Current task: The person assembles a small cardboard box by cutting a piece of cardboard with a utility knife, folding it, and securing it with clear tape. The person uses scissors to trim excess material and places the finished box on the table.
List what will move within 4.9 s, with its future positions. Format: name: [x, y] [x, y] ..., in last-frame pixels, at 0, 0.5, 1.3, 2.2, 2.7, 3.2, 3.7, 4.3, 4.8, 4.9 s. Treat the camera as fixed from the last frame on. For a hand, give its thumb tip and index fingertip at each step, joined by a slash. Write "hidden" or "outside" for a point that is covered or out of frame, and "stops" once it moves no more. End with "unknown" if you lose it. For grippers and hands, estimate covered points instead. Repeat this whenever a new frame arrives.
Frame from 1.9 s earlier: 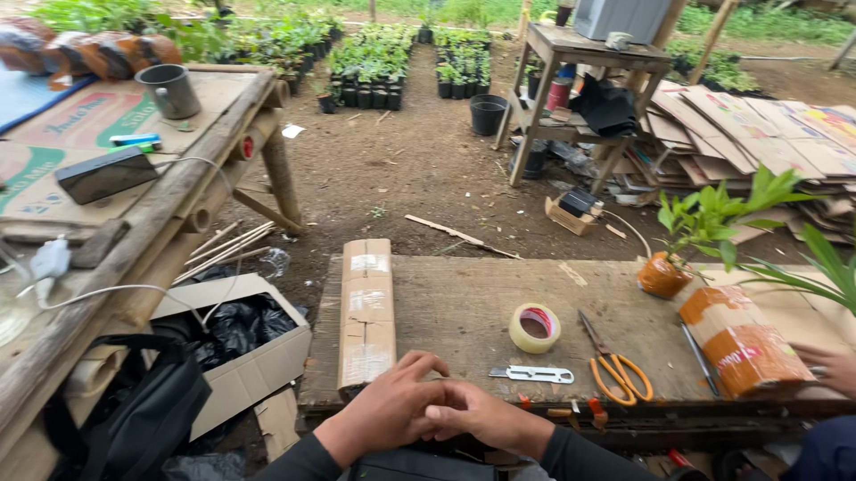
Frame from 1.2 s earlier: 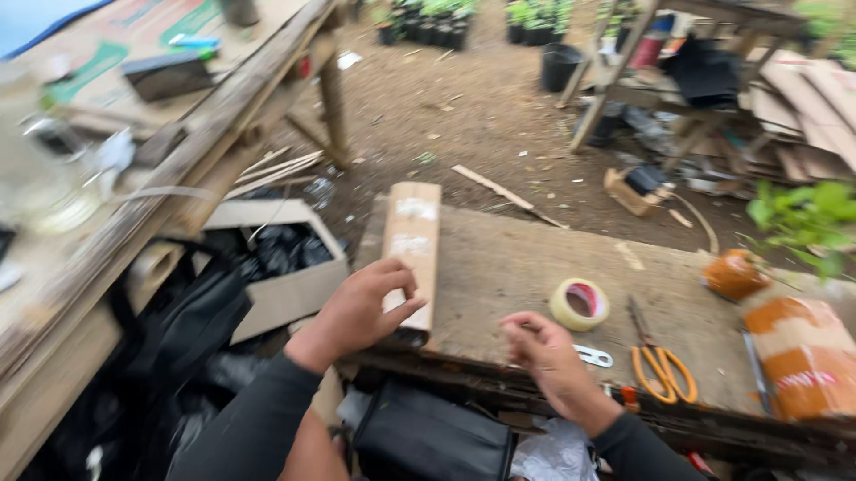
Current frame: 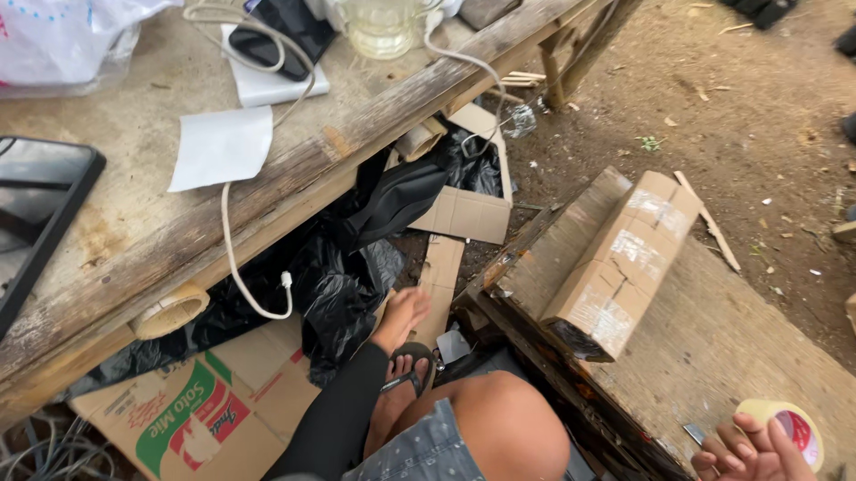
large brown cardboard sheet: [465, 211] [465, 211] [465, 211] [469, 212] [422, 265] [376, 380] [255, 413] [525, 269] [627, 337] [631, 325]
crumpled black plastic bag: [328, 297] [303, 282] [258, 320] [258, 320] [258, 320] [258, 320] [258, 320] [258, 320] hidden hidden
left hand: [426, 279]/[433, 276] [325, 304]/[318, 284] [400, 296]/[395, 300] [452, 208]/[447, 211] [395, 284]/[402, 266] [349, 377]/[322, 337] [396, 459]/[441, 417] [770, 453]/[810, 438] [627, 409]/[756, 336] [628, 395]/[743, 321]
right hand: [776, 422]/[737, 419] [661, 402]/[637, 407] [554, 431]/[545, 426] [570, 425]/[558, 404] [562, 434]/[550, 430] [567, 451]/[554, 445] [608, 456]/[593, 437] [753, 455]/[727, 426] [855, 460]/[807, 425] [824, 468]/[789, 437]

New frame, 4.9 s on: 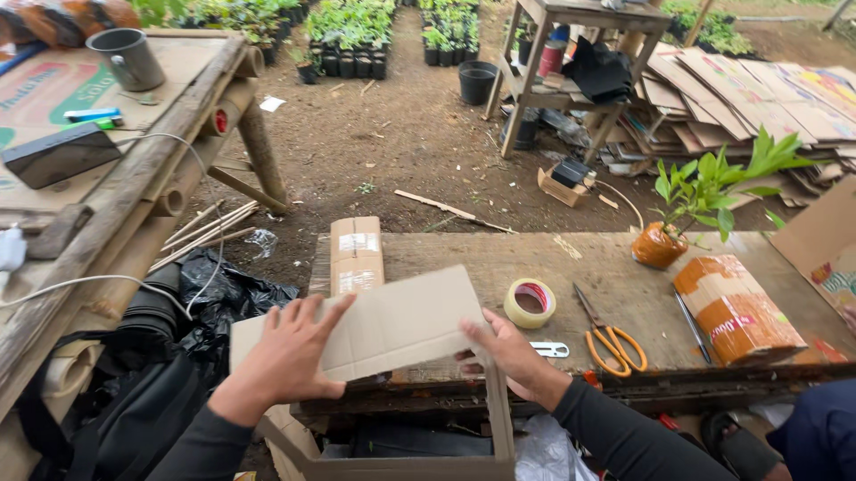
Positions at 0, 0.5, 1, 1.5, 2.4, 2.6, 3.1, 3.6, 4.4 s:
large brown cardboard sheet: [374, 331] [306, 395] [248, 359] [320, 375] [396, 454] [396, 469] [400, 416] [395, 414] [381, 443]
narrow cardboard frame offcut: hidden hidden [384, 462] [350, 479] stops
left hand: [335, 392]/[352, 291] [392, 343]/[358, 272] [300, 282]/[262, 293] [348, 307]/[332, 311] [405, 422]/[404, 399] [371, 460]/[381, 428] [364, 407]/[355, 366] [381, 353]/[357, 326] [410, 412]/[406, 406]
right hand: [469, 327]/[459, 324] [436, 361]/[436, 378] [448, 403]/[457, 433] [426, 381]/[414, 367] [424, 413]/[437, 406] [422, 443]/[438, 438] [441, 371]/[440, 374] [437, 364]/[442, 369] [424, 398]/[430, 408]

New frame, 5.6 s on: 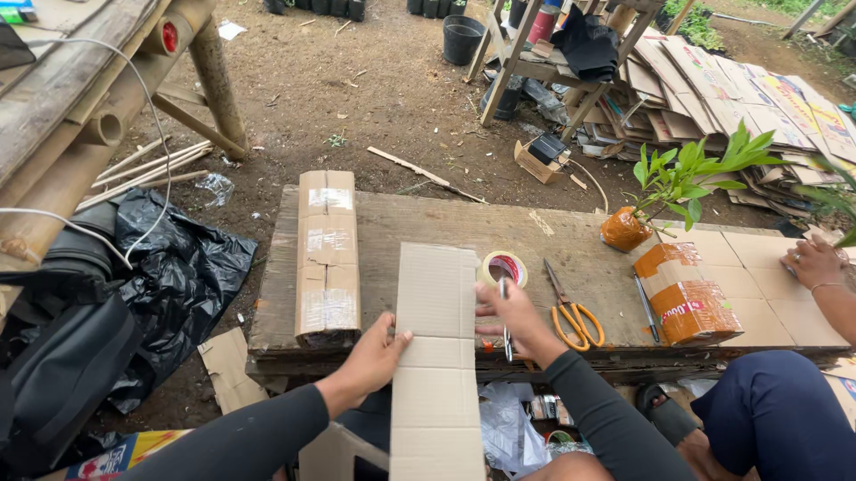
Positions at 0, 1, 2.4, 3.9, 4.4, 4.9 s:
large brown cardboard sheet: [436, 367] [417, 382] [413, 382] [367, 469] [192, 402] [148, 447]
white utility knife: [506, 321] [394, 318] [392, 314] [453, 298] [474, 328] [474, 308]
left hand: [410, 334]/[410, 331] [410, 380]/[382, 335] [420, 410]/[399, 334] outside/[397, 439] [342, 450]/[342, 430] [441, 339]/[423, 294]
right hand: [478, 288]/[484, 290] [403, 324]/[411, 321] [406, 326]/[409, 318] [422, 326]/[454, 307] [428, 331]/[456, 306] [445, 270]/[450, 288]

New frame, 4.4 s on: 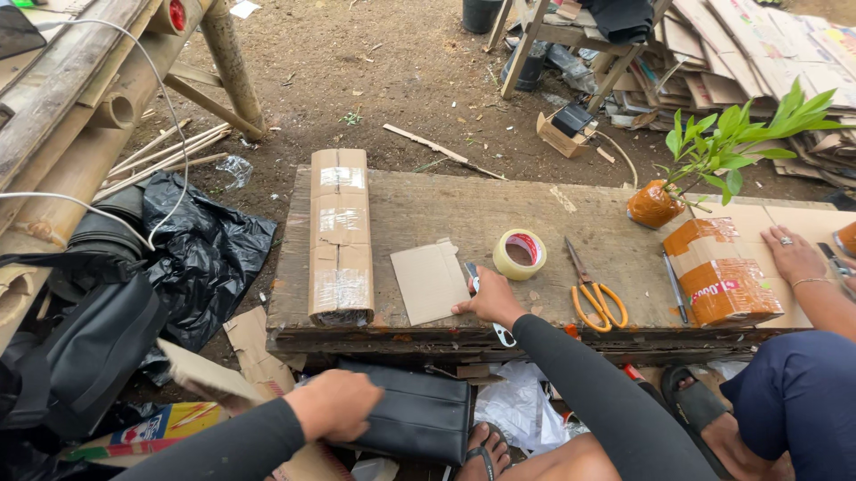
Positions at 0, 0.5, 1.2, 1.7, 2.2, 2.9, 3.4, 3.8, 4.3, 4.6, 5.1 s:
large brown cardboard sheet: [214, 377] [175, 418] [175, 418] [175, 418] [175, 418] [175, 418] [175, 418] hidden hidden hidden hidden
white utility knife: [488, 307] [490, 289] [439, 243] [440, 248] [453, 261] [449, 268] [482, 279] [513, 289] [540, 240] [486, 314] [515, 290]
small rectangular cardboard piece: [429, 282] [437, 279] [445, 286] [442, 287] [438, 287] [438, 287] [443, 291] [439, 259] [386, 231] [346, 177] [449, 243]
left hand: [357, 424]/[358, 405] [455, 318]/[437, 272] [459, 325]/[427, 260] [461, 323]/[427, 256] [460, 326]/[426, 258] [459, 325]/[424, 256] [448, 339]/[424, 260] [436, 300]/[466, 251] [316, 228]/[348, 183] [285, 211]/[292, 152] [379, 262]/[395, 192]
right hand: [441, 310]/[471, 284] [458, 248]/[463, 266] [430, 242]/[440, 249] [431, 247]/[441, 256] [445, 257]/[454, 265] [439, 266]/[451, 277] [495, 345]/[505, 347] [475, 255]/[493, 258] [537, 217]/[534, 215] [503, 307]/[488, 292] [486, 256]/[510, 256]

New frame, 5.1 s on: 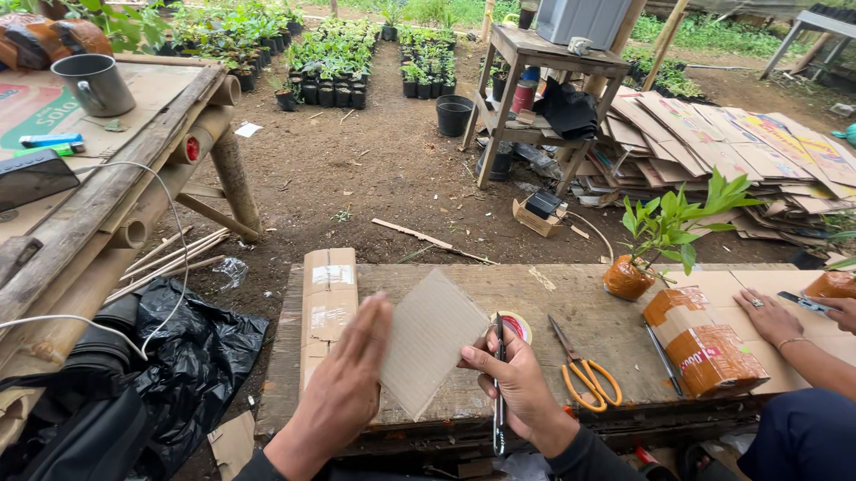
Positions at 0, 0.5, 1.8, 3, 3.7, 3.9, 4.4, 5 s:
white utility knife: [499, 385] [505, 381] [508, 391] [473, 416] [478, 405] [476, 408] [479, 404] [491, 406]
small rectangular cardboard piece: [431, 342] [421, 333] [443, 318] [417, 375] [428, 376] [424, 377] [431, 402] [420, 388]
left hand: [363, 366]/[376, 299] [400, 377]/[406, 368] [395, 367]/[393, 347] [401, 369]/[413, 358] [401, 373]/[417, 367] [404, 374]/[417, 364] [397, 376]/[427, 369] [401, 383]/[403, 363]
right hand: [468, 352]/[491, 350] [484, 339]/[502, 345] [485, 343]/[507, 351] [440, 376]/[433, 353] [452, 367]/[443, 347] [450, 368]/[442, 348] [451, 366]/[452, 359] [460, 361]/[449, 360]

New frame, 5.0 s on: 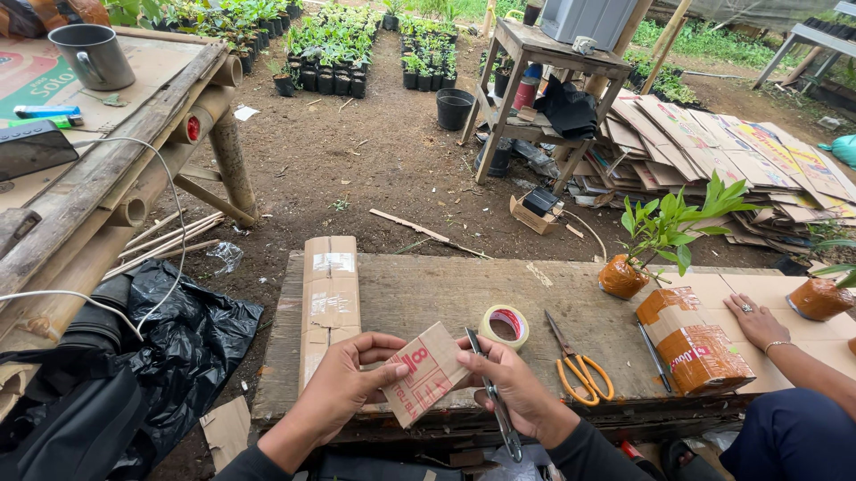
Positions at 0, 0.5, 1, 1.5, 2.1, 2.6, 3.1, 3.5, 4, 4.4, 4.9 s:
white utility knife: [494, 394] [492, 394] [501, 415] [486, 413] [492, 401] [486, 402] [485, 404] [527, 416] [484, 389] [440, 345] [438, 345]
small rectangular cardboard piece: [424, 374] [421, 385] [434, 362] [445, 385] [424, 380] [427, 341] [421, 358] [445, 373] [437, 374] stops
left hand: [407, 368]/[407, 349] [429, 408]/[411, 343] [396, 353]/[413, 344] [418, 368]/[435, 350] [391, 393]/[424, 344] [413, 359]/[409, 329] [415, 367]/[418, 368] [443, 359]/[430, 341] [456, 394]/[438, 357] [447, 398]/[432, 358] [446, 396]/[433, 357]
right hand: [464, 349]/[453, 348] [452, 359]/[449, 359] [468, 357]/[463, 342] [455, 373]/[453, 350] [468, 372]/[452, 350] [456, 358]/[459, 351] [447, 368]/[450, 368] [483, 369]/[491, 381] [460, 362]/[467, 376] [432, 341]/[442, 348] [428, 343]/[438, 347]

